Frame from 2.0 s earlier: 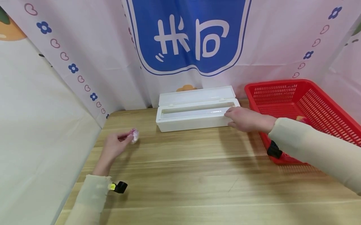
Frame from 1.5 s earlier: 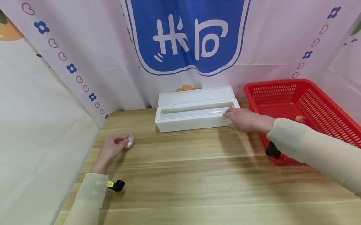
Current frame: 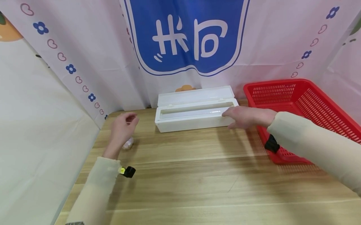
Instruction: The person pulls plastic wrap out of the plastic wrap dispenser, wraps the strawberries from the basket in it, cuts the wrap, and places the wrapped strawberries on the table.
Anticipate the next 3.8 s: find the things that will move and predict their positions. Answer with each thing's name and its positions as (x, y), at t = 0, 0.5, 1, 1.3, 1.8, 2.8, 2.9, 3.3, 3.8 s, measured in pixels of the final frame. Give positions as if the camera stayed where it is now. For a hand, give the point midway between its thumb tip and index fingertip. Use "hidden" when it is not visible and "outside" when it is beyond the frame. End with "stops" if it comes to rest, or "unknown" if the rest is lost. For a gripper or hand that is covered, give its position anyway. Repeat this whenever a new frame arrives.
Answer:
clear plastic wrap sheet: hidden hidden hidden (197, 110) (197, 109) (195, 106) (195, 105) (196, 101) (195, 93)
left hand: (133, 116) (162, 110) (167, 111) (168, 111) (165, 114) (160, 106) (160, 103) (157, 96) (153, 81)
right hand: (219, 123) (223, 107) (221, 108) (221, 108) (220, 109) (221, 99) (221, 97) (224, 90) (227, 74)

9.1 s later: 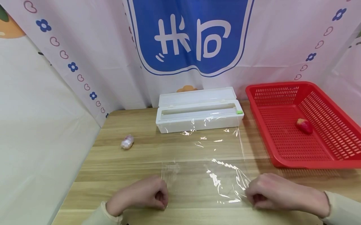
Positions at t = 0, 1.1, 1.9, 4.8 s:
right hand: (249, 205) (247, 202) (253, 193) unknown

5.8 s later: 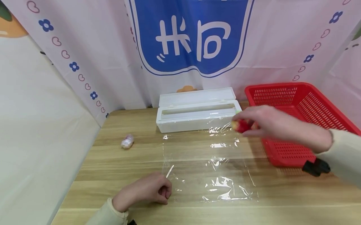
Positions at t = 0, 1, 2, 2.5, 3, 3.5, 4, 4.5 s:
red strawberry: (241, 126) (207, 174) (206, 177) stops
clear plastic wrap sheet: (205, 162) (205, 160) (203, 159) (204, 159) (203, 155) stops
left hand: (161, 201) (159, 205) (158, 202) (162, 200) (163, 178) (162, 169) (157, 168) (155, 165)
right hand: (233, 131) (199, 175) (198, 178) (197, 178) (195, 177) (197, 181) (198, 176) (198, 176)

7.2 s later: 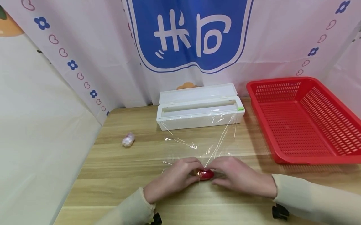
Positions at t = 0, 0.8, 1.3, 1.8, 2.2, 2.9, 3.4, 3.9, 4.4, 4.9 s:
red strawberry: (205, 174) (203, 169) (203, 165) (202, 162) (204, 160) (203, 155) (203, 151) (203, 148) (203, 146) (203, 143)
clear plastic wrap sheet: (201, 148) (200, 144) (200, 142) (201, 140) (201, 139) (201, 137) (201, 135) (201, 133) stops
left hand: (199, 174) (197, 166) (197, 166) (197, 161) (197, 158) (196, 155) (194, 152) (193, 147) (194, 146) (195, 143)
right hand: (203, 177) (199, 168) (200, 163) (198, 160) (199, 160) (199, 156) (199, 150) (197, 148) (199, 143) (198, 143)

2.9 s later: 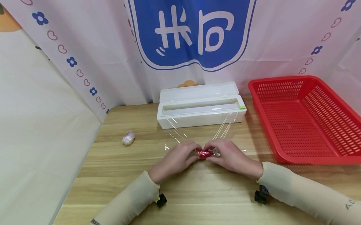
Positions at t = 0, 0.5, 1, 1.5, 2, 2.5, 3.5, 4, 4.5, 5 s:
red strawberry: (204, 154) (204, 150) (204, 147) (204, 145) (204, 142) (203, 139) stops
clear plastic wrap sheet: (202, 136) (202, 134) (202, 132) (202, 130) (202, 129) (202, 128) (202, 128) (203, 128) (206, 130) (206, 130)
left hand: (197, 154) (194, 151) (194, 146) (195, 145) (195, 141) (194, 140) (197, 137) stops
right hand: (200, 155) (200, 149) (197, 147) (199, 142) (199, 142) (199, 138) (198, 135) (200, 137) (223, 132) (233, 120)

